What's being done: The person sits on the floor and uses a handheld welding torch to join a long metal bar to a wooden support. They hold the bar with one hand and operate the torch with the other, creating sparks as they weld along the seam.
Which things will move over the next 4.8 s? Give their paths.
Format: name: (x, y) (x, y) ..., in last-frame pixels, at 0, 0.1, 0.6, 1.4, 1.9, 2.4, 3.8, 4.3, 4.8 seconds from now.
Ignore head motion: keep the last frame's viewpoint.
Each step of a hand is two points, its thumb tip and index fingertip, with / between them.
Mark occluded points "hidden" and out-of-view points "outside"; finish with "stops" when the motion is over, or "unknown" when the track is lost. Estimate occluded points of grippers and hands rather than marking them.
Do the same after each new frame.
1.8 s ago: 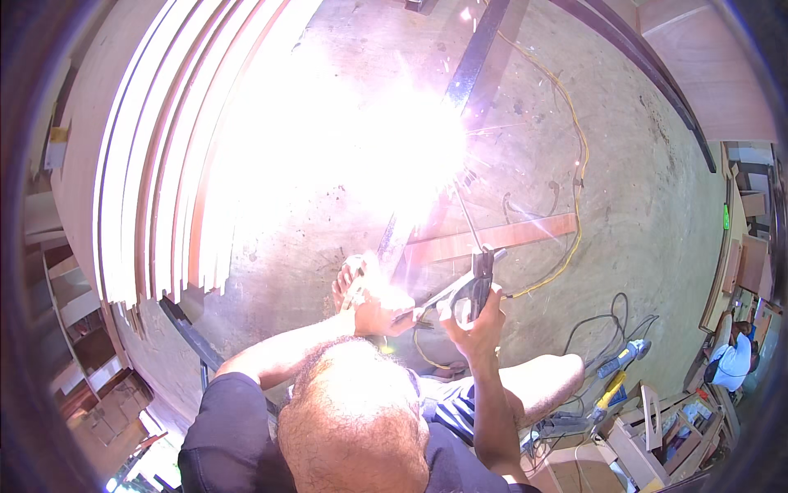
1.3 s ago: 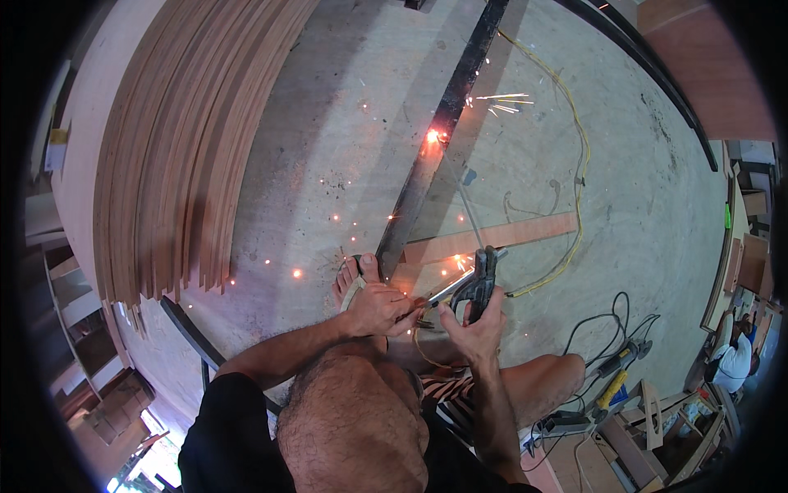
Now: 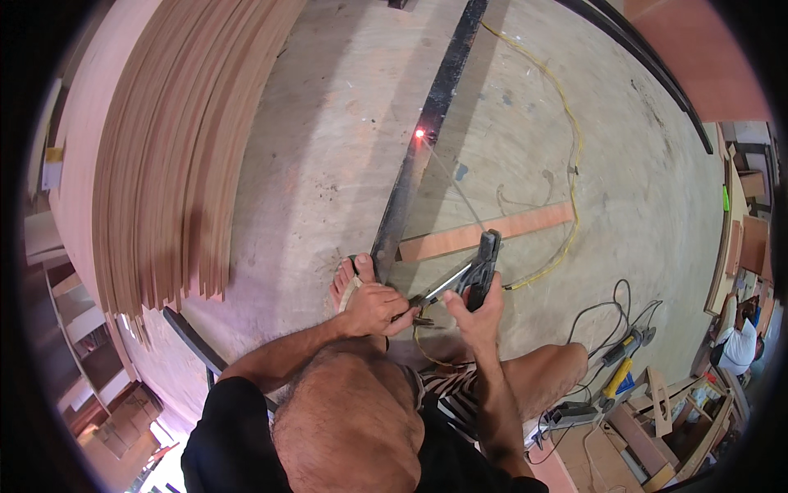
black welding electrode holder with rod: (483, 266) (483, 266) (446, 254) (532, 255) (483, 275) (483, 275) (470, 275) stops
right hand: (442, 293)/(472, 284) (450, 292)/(474, 284) (429, 293)/(466, 271) (494, 280)/(524, 274) (447, 302)/(481, 293) (445, 301)/(479, 292) (434, 303)/(469, 292) (433, 303)/(467, 285) (431, 300)/(467, 286)

